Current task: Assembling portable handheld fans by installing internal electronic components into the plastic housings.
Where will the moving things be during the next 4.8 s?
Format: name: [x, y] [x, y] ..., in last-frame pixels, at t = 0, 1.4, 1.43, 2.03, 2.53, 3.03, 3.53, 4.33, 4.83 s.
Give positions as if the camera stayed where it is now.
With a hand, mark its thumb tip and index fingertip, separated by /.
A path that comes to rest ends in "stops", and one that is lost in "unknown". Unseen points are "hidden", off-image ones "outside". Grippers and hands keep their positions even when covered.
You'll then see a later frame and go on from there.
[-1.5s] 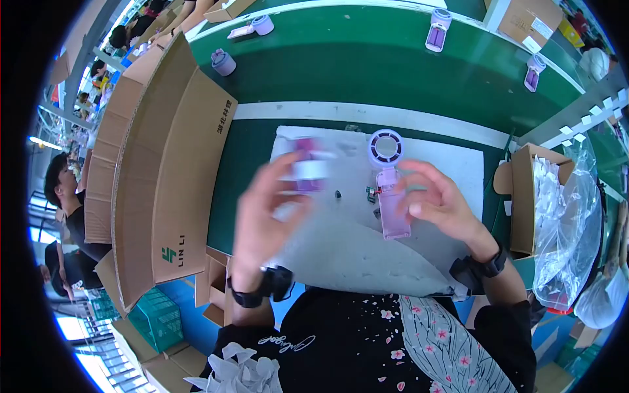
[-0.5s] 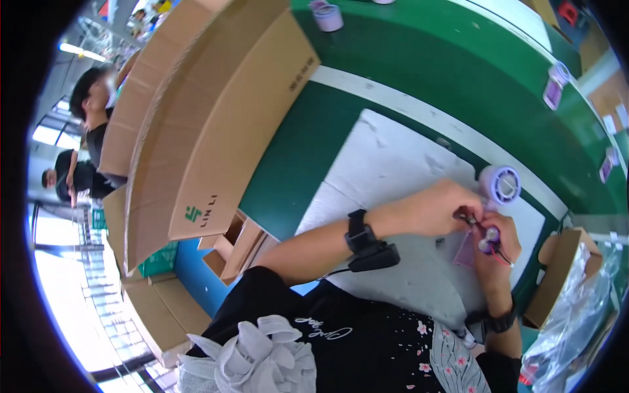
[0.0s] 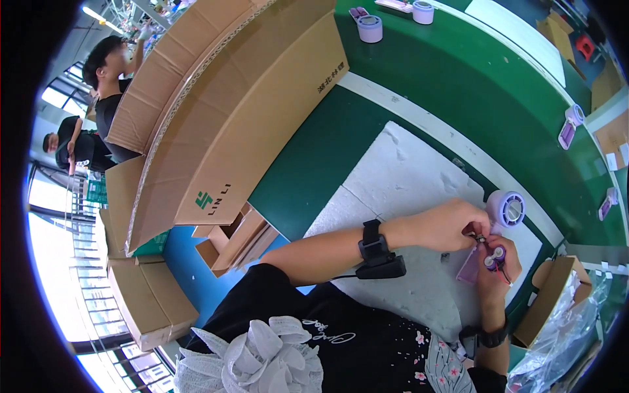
purple battery pack: [495, 258] [497, 236] [496, 236] [514, 241] [510, 245] [503, 246] [503, 244] [505, 245] [505, 238]
small green circuit board: [479, 237] [488, 223] [487, 223] [484, 217] [483, 212] [482, 213] [482, 213] [489, 213] [494, 215]
left hand: [472, 247]/[483, 237] [483, 229]/[495, 225] [484, 229]/[495, 225] [478, 223]/[491, 221] [481, 221]/[490, 218] [485, 226]/[490, 221] [483, 222]/[490, 219] [483, 224]/[494, 211] [484, 219]/[503, 210]
right hand: [483, 248]/[492, 244] [489, 231]/[497, 224] [488, 232]/[496, 224] [498, 232]/[507, 227] [498, 233]/[501, 233] [489, 235]/[492, 234] [489, 230]/[491, 223] [490, 231]/[493, 224] [492, 226]/[501, 214]

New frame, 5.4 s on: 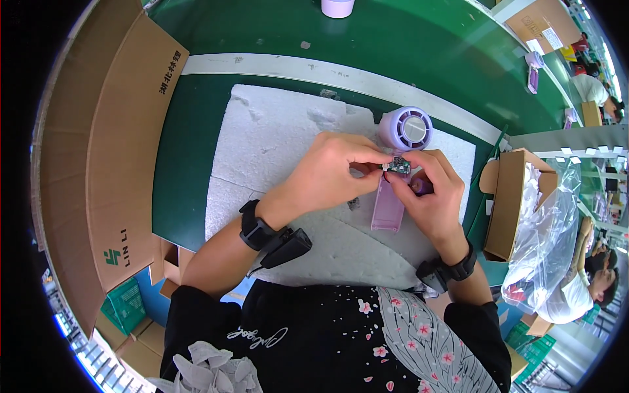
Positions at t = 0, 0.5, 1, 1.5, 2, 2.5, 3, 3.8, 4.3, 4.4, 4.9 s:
lilac handheld fan housing: [397, 177] [397, 177] [397, 177] [396, 170] [392, 171] [392, 172] [391, 173] [398, 160] [399, 148] [398, 144] [381, 152]
purple battery pack: [421, 186] [418, 185] [423, 182] [427, 186] [421, 198] [417, 203] [420, 201] [429, 180] [429, 180] [429, 180] [414, 188]
small green circuit board: [397, 166] [398, 170] [392, 165] [395, 169] [390, 176] [389, 177] [390, 180] [396, 167] [396, 154] [395, 149] [377, 159]
left hand: [377, 174]/[389, 160] [377, 175]/[386, 164] [383, 178]/[398, 153] [380, 179]/[398, 156] [372, 179]/[399, 161] [371, 177]/[395, 162] [375, 175]/[399, 166] [373, 169]/[399, 163] [383, 160]/[405, 149] [376, 159]/[398, 147] [362, 166]/[386, 155]
right hand: [392, 177]/[405, 154] [391, 179]/[398, 154] [395, 174]/[402, 159] [404, 177]/[409, 168] [399, 186]/[402, 172] [398, 188]/[401, 174] [398, 186]/[405, 174] [428, 230]/[443, 209] [467, 377]/[476, 376] [459, 347]/[476, 338] [407, 202]/[408, 172]

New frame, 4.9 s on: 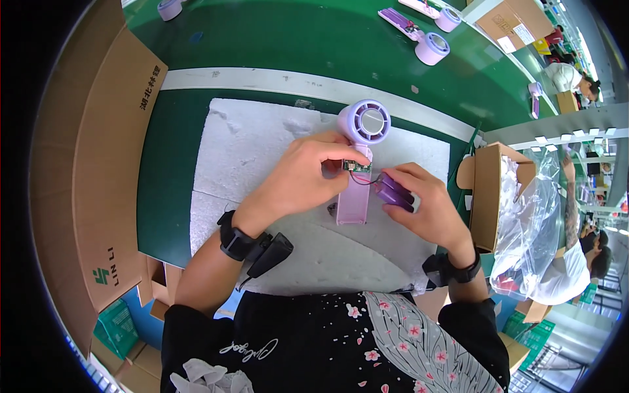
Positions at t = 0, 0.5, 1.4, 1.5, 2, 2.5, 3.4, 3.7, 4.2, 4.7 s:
lilac handheld fan housing: [360, 159] [361, 158] [362, 160] [367, 159] [356, 155] [336, 147] [307, 134] [307, 147] [303, 167] [314, 142]
purple battery pack: [395, 192] [391, 184] [392, 185] [395, 185] [378, 181] [378, 181] [378, 181] [378, 181] [378, 181] [371, 171]
small green circuit board: [356, 166] [357, 164] [358, 167] [362, 166] [351, 163] [332, 154] [303, 143] [303, 156] [300, 173] [312, 150]
lilac handheld fan housing: [438, 15] [438, 15] [438, 15] [438, 15] [438, 15] [438, 15] [439, 14] outside [406, 126] [448, 163]
left hand: [341, 175]/[364, 162] [348, 175]/[366, 160] [346, 175]/[368, 162] [350, 173]/[372, 161] [344, 170]/[363, 158] [324, 165]/[343, 151] [295, 153]/[314, 135] [296, 167]/[313, 148] [293, 180]/[309, 167] [301, 159]/[321, 143]
right hand: [389, 206]/[387, 176] [402, 193]/[405, 182] [404, 199]/[405, 194] [407, 199]/[408, 194] [445, 183]/[445, 172] [491, 61]/[490, 44] [437, 17]/[441, 17] [365, 13]/[373, 10] [410, 189]/[415, 175] [357, 185]/[350, 148]

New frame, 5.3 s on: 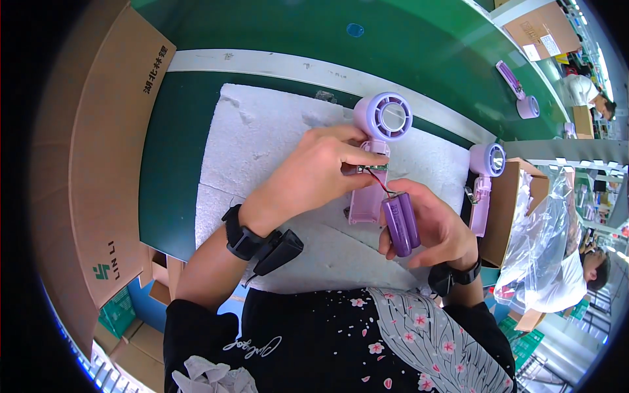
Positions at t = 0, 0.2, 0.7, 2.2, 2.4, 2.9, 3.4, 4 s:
lilac handheld fan housing: [374, 154] [373, 154] [375, 153] [372, 160] [375, 154] [379, 156] [460, 93] hidden
purple battery pack: [401, 224] [405, 216] [378, 214] [366, 196] [365, 191] [365, 199] [443, 108] outside
left hand: [362, 180]/[383, 159] [363, 180]/[382, 159] [363, 175]/[385, 159] [358, 200]/[384, 162] [360, 193]/[385, 155] [361, 197]/[386, 155] [358, 167]/[372, 115] [350, 171]/[363, 143]
right hand: [406, 261]/[385, 181] [407, 263]/[390, 181] [380, 244]/[383, 187] [361, 227]/[383, 201] [362, 225]/[383, 195] [364, 232]/[376, 181] [423, 140]/[451, 109] unknown

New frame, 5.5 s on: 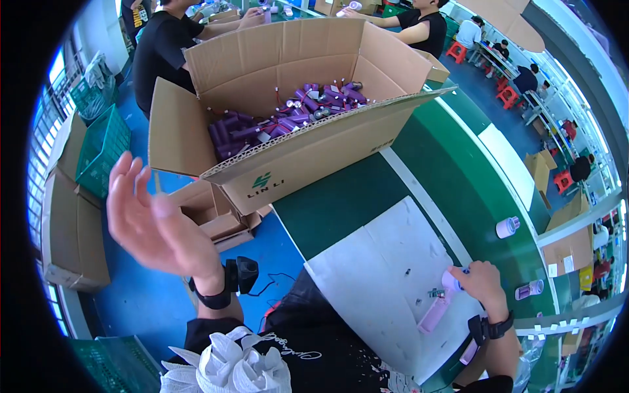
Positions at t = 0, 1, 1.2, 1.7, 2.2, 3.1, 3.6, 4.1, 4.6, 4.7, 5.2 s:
lilac handheld fan housing: [442, 298] [430, 292] stops
large cardboard box of batteries: [295, 118] [302, 119] [315, 141] [321, 177] [327, 177] [297, 134] [301, 131] [317, 90] stops
purple battery pack: hidden hidden hidden hidden hidden hidden [260, 204] [323, 210] [371, 204] [413, 206] [506, 253]
purple battery pack: hidden hidden hidden hidden hidden hidden [276, 184] [326, 198] [342, 180] stops
left hand: [168, 211]/[118, 189] [197, 70]/[213, 74] [205, 82]/[214, 76] [234, 191]/[214, 110] [257, 209]/[238, 183] [240, 197]/[208, 172] [254, 217]/[224, 198] [265, 241]/[270, 240] [332, 256]/[333, 246] [359, 255]/[364, 237] [499, 247]/[496, 242]
right hand: [453, 271]/[470, 276] [299, 158]/[274, 176] [293, 211]/[272, 208] [395, 224]/[360, 216] [388, 222]/[381, 211] [320, 195]/[324, 193] [267, 213]/[260, 182] [323, 222]/[325, 198] [374, 211]/[379, 196] [411, 215]/[416, 201] [498, 257]/[512, 256]

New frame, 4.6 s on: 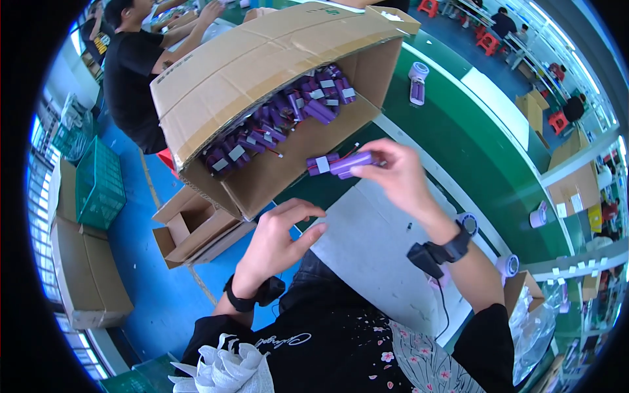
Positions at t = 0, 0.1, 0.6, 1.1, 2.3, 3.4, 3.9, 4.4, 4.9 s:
purple battery pack: [353, 164] [394, 156] [509, 192] [486, 201] [486, 209] [482, 207] [487, 201] [486, 206] [496, 214]
left hand: [323, 224]/[322, 215] [348, 218]/[351, 199] [501, 186]/[496, 181] [486, 205]/[495, 187] [496, 217]/[496, 202] [488, 220]/[496, 202] [490, 218]/[497, 199] [493, 215]/[499, 200] [467, 212]/[472, 196]
right hand: [357, 170]/[360, 154] [394, 165]/[397, 150] [502, 197]/[516, 194] [479, 214]/[492, 204] [479, 222]/[484, 216] [481, 219]/[481, 217] [488, 225]/[490, 221] [483, 217]/[500, 202] [483, 215]/[493, 209]

